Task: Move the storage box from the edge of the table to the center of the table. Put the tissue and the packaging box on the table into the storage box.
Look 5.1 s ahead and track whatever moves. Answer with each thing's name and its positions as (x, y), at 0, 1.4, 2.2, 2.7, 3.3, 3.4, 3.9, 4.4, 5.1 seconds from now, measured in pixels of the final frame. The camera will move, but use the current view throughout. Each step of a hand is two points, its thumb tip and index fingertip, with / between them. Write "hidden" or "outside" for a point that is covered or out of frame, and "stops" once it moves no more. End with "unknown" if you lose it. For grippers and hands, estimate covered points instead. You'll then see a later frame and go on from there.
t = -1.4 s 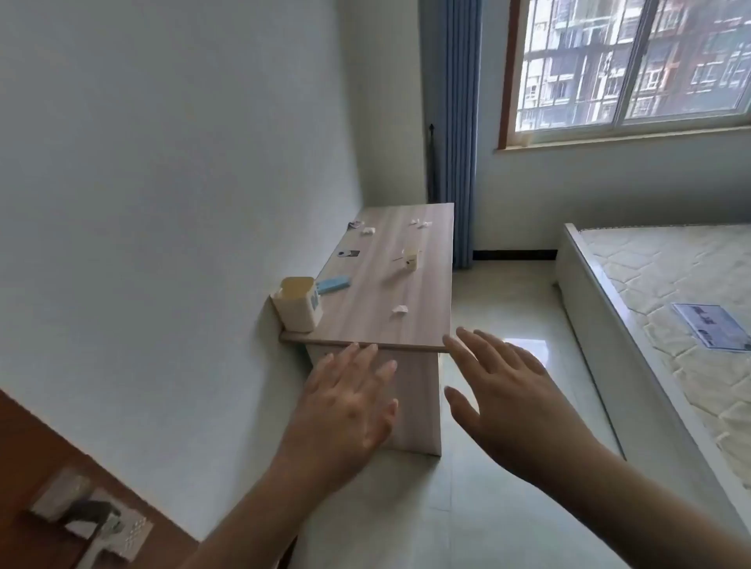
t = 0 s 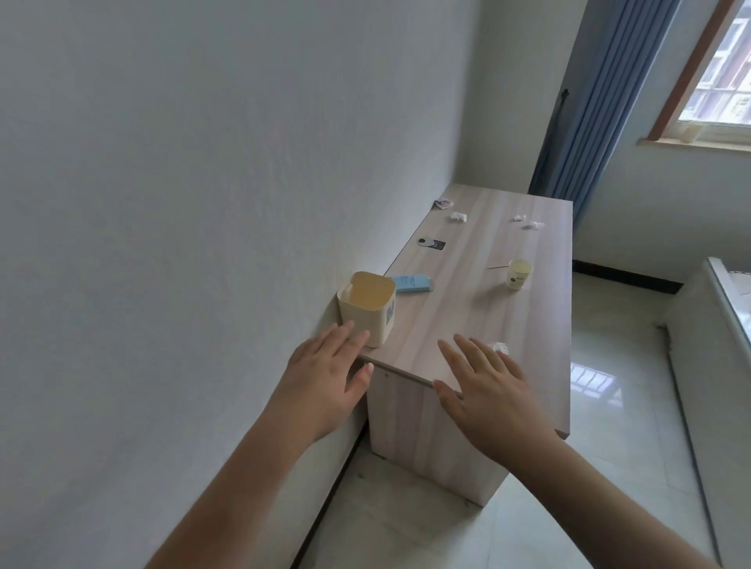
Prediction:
cream plastic storage box: (367, 307) (367, 307) (373, 308) (391, 318) (387, 329) (386, 329) (374, 323) stops
crumpled white tissue: hidden hidden hidden (379, 286) (379, 286) (379, 286) (379, 286) (377, 290) (406, 290)
left hand: (367, 361)/(366, 324) (348, 307)/(338, 298) (340, 294)/(345, 301) (364, 292)/(365, 306) (367, 318)/(362, 328) (363, 320)/(361, 330) (353, 317)/(354, 320) stops
right hand: (437, 378)/(442, 335) (378, 289)/(381, 271) (390, 279)/(396, 284) (413, 287)/(418, 294) (406, 294)/(398, 298) (401, 293)/(394, 297) (392, 283)/(384, 296) (383, 308)/(371, 290) (405, 296)/(404, 295)

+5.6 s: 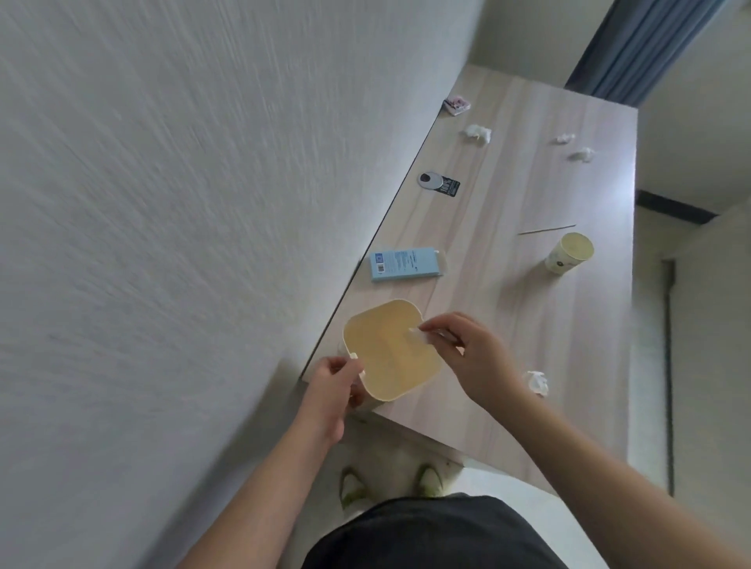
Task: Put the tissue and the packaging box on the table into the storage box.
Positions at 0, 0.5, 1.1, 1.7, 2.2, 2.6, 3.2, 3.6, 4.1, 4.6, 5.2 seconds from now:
cream plastic storage box: (391, 350) (435, 368) (465, 381) (499, 378) (447, 354) (409, 329) (383, 324) (407, 313) (472, 309) (507, 348) (570, 453)
light blue packaging box: (406, 264) (406, 264) (406, 264) (406, 264) (406, 264) (406, 264) (401, 265) (452, 242) (563, 232) (539, 354) (560, 473)
crumpled white tissue: (536, 382) (529, 384) (522, 385) (565, 352) hidden hidden hidden hidden hidden hidden hidden
left hand: (361, 362)/(356, 361) (404, 371)/(397, 369) (435, 385)/(426, 382) (471, 382)/(461, 384) (418, 361)/(410, 365) (379, 334)/(374, 337) (354, 330)/(347, 334) (381, 318)/(370, 319) (439, 304)/(431, 308) (484, 328)/(466, 333) (540, 419)/(522, 426)
right hand: (430, 337)/(419, 329) (523, 356)/(512, 344) (534, 395)/(524, 377) (564, 356)/(572, 350) (511, 317)/(501, 312) (470, 263)/(461, 265) (444, 266)/(447, 274) (485, 241)/(474, 235) (618, 251)/(612, 226) (559, 342)/(550, 338) (685, 457)/(670, 445)

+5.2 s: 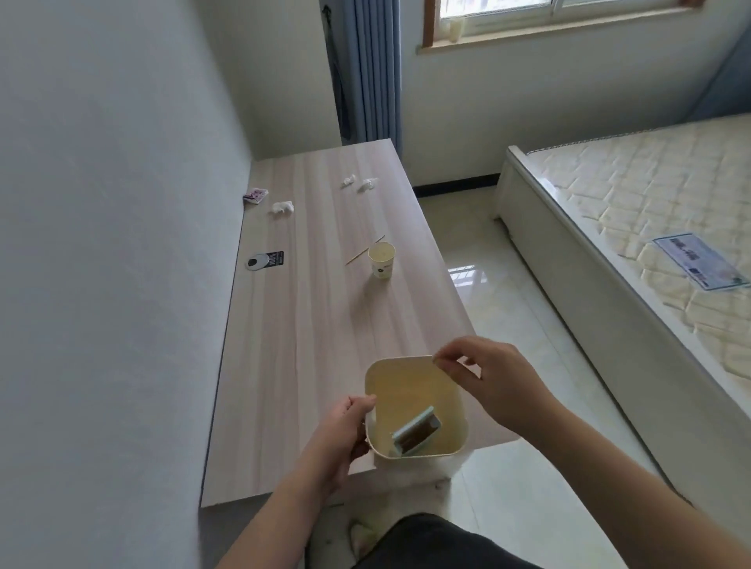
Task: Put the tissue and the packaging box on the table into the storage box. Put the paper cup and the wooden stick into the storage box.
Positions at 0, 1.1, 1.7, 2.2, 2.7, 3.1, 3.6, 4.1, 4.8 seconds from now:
cream plastic storage box: (415, 411) (547, 433) (585, 344) (630, 316) (579, 292) (537, 260) (496, 241) (470, 223) (416, 279)
light blue packaging box: (417, 432) (567, 434) (606, 340) (636, 313) (584, 291) (540, 258) (496, 241) (467, 227) (410, 281)
left hand: (375, 400)/(379, 414) (503, 424)/(512, 437) (548, 345)/(569, 354) (603, 314)/(597, 322) (555, 294)/(549, 301) (514, 264)/(514, 271) (478, 244)/(475, 254) (464, 226)/(458, 243) (423, 296)/(424, 299)
right hand: (439, 364)/(430, 361) (614, 396)/(603, 386) (678, 315)/(658, 313) (713, 288)/(695, 283) (638, 244)/(622, 241) (573, 212)/(561, 211) (518, 193)/(507, 194) (471, 176)/(461, 180) (408, 225)/(390, 225)

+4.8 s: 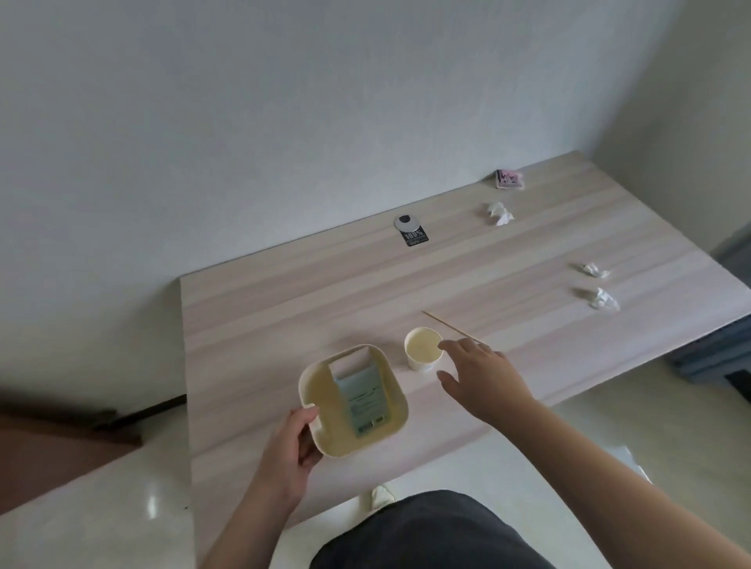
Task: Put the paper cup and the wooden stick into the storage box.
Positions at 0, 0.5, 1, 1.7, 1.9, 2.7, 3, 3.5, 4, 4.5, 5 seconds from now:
cream plastic storage box: (353, 400) (342, 370) (353, 357) (356, 352) (357, 356) (377, 362) (379, 363) (404, 339) (427, 319) (435, 310) (447, 312)
light blue packaging box: (360, 393) (348, 363) (354, 350) (354, 328) (355, 332) (379, 339) (378, 341) (405, 321) (426, 301) (433, 293) (445, 293)
paper cup: (424, 348) (419, 352) (423, 292) (378, 356) (377, 364) (383, 388) (387, 385) (415, 362) (432, 341) (441, 333) (449, 336)
thin wooden stick: (453, 328) (453, 328) (453, 328) (453, 328) (453, 328) (453, 328) (453, 328) (453, 328) (461, 331) (485, 255) (458, 291)
left hand: (318, 413)/(318, 415) (305, 384)/(303, 388) (320, 376)/(317, 382) (325, 368)/(322, 374) (326, 370)/(324, 377) (343, 372)/(339, 377) (343, 371)/(338, 378) (372, 347)/(366, 355) (397, 327)/(387, 339) (404, 317)/(400, 329) (418, 311)/(409, 329)
right hand: (439, 370)/(440, 343) (414, 369)/(407, 319) (419, 309)/(419, 259) (383, 366)/(364, 332) (377, 375)/(364, 347) (373, 372)/(377, 381) (436, 331)/(426, 322) (473, 344)/(470, 329) (489, 335)/(481, 330) (508, 271)/(505, 274) (480, 279)/(480, 279)

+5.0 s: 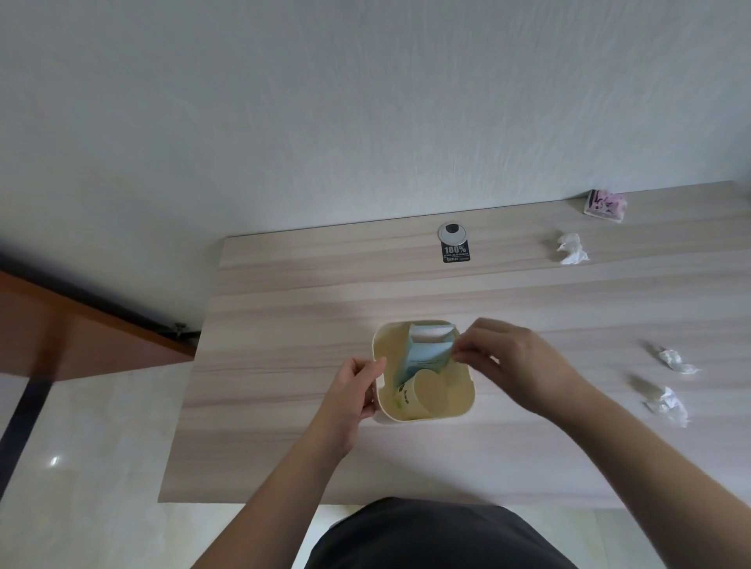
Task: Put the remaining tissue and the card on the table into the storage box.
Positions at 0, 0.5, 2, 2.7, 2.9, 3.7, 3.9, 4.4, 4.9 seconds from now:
cream plastic storage box: (422, 371) (414, 372) (557, 418) (638, 394) (617, 392) (586, 365) (584, 360) (592, 351) (632, 340)
light blue packaging box: (428, 348) (419, 346) (575, 398) (653, 368) (627, 364) (591, 336) (596, 334) (603, 328) (637, 316)
paper cup: (422, 394) (421, 395) (552, 447) (654, 423) (635, 419) (595, 387) (592, 384) (597, 375) (641, 363)
thin wooden stick: (432, 358) (410, 374) (565, 447) (711, 415) (682, 410) (617, 373) (613, 366) (637, 345) (691, 328)
crumpled white tissue: (668, 405) (668, 405) (668, 405) (668, 405) (664, 404) (648, 358) (553, 373) hidden hidden
left hand: (384, 363)/(376, 373) (373, 372)/(365, 381) (511, 392)/(497, 394) (599, 384)/(585, 389) (576, 387)/(572, 397) (542, 357)/(534, 363) (541, 352)/(535, 357) (552, 340)/(538, 347) (594, 334)/(582, 343)
right hand: (457, 355)/(457, 355) (456, 347)/(453, 343) (672, 473)/(674, 455) (684, 434)/(679, 389) (677, 430)/(662, 393) (647, 374)/(645, 343) (631, 382)/(621, 351) (707, 367)/(703, 347) (685, 371)/(667, 351)

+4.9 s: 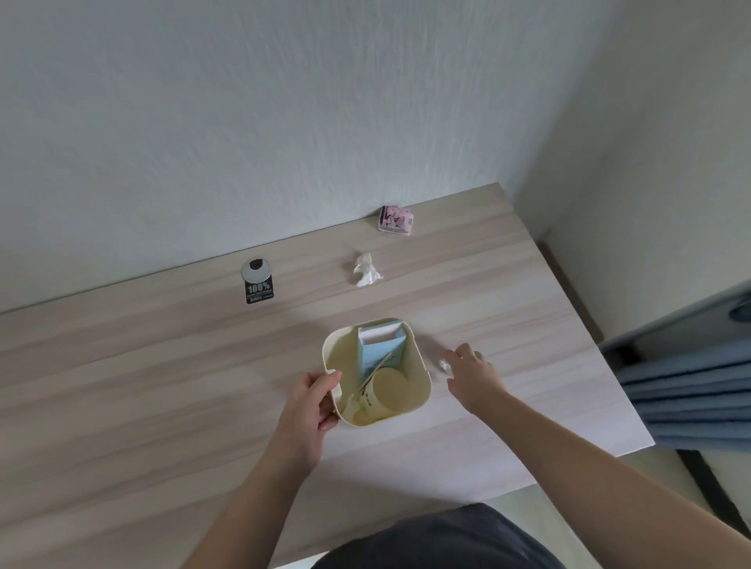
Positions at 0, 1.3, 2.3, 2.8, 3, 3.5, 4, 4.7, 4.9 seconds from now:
cream plastic storage box: (377, 372) (359, 314) (329, 317) (348, 298) (348, 294) (349, 271) (345, 277) (366, 326) (370, 339)
light blue packaging box: (380, 346) (358, 293) (325, 296) (346, 271) (346, 272) (346, 251) (342, 255) (364, 301) (368, 315)
paper cup: (385, 393) (370, 331) (339, 333) (361, 312) (359, 310) (361, 285) (359, 291) (383, 340) (386, 354)
thin wooden stick: (374, 373) (358, 313) (326, 319) (345, 303) (345, 297) (348, 273) (346, 277) (367, 326) (369, 342)
crumpled white tissue: (366, 270) (366, 270) (367, 260) (328, 293) (327, 310) hidden hidden hidden hidden
small pink packet: (395, 219) (395, 219) (395, 219) (395, 219) (395, 219) (393, 220) (404, 240) (424, 321) (438, 353)
left hand: (337, 376)/(336, 384) (325, 324)/(319, 336) (294, 329)/(291, 343) (317, 309)/(310, 322) (316, 303)/(309, 319) (318, 282)/(314, 295) (313, 291)/(308, 305) (328, 344)/(322, 358) (336, 356)/(331, 367)
right hand: (456, 375)/(445, 357) (391, 257)/(386, 252) (368, 266)/(363, 255) (371, 281)/(349, 272) (384, 243)/(370, 240) (395, 219)/(388, 209) (407, 262)/(396, 240) (432, 342)/(430, 317) (447, 374)/(444, 354)

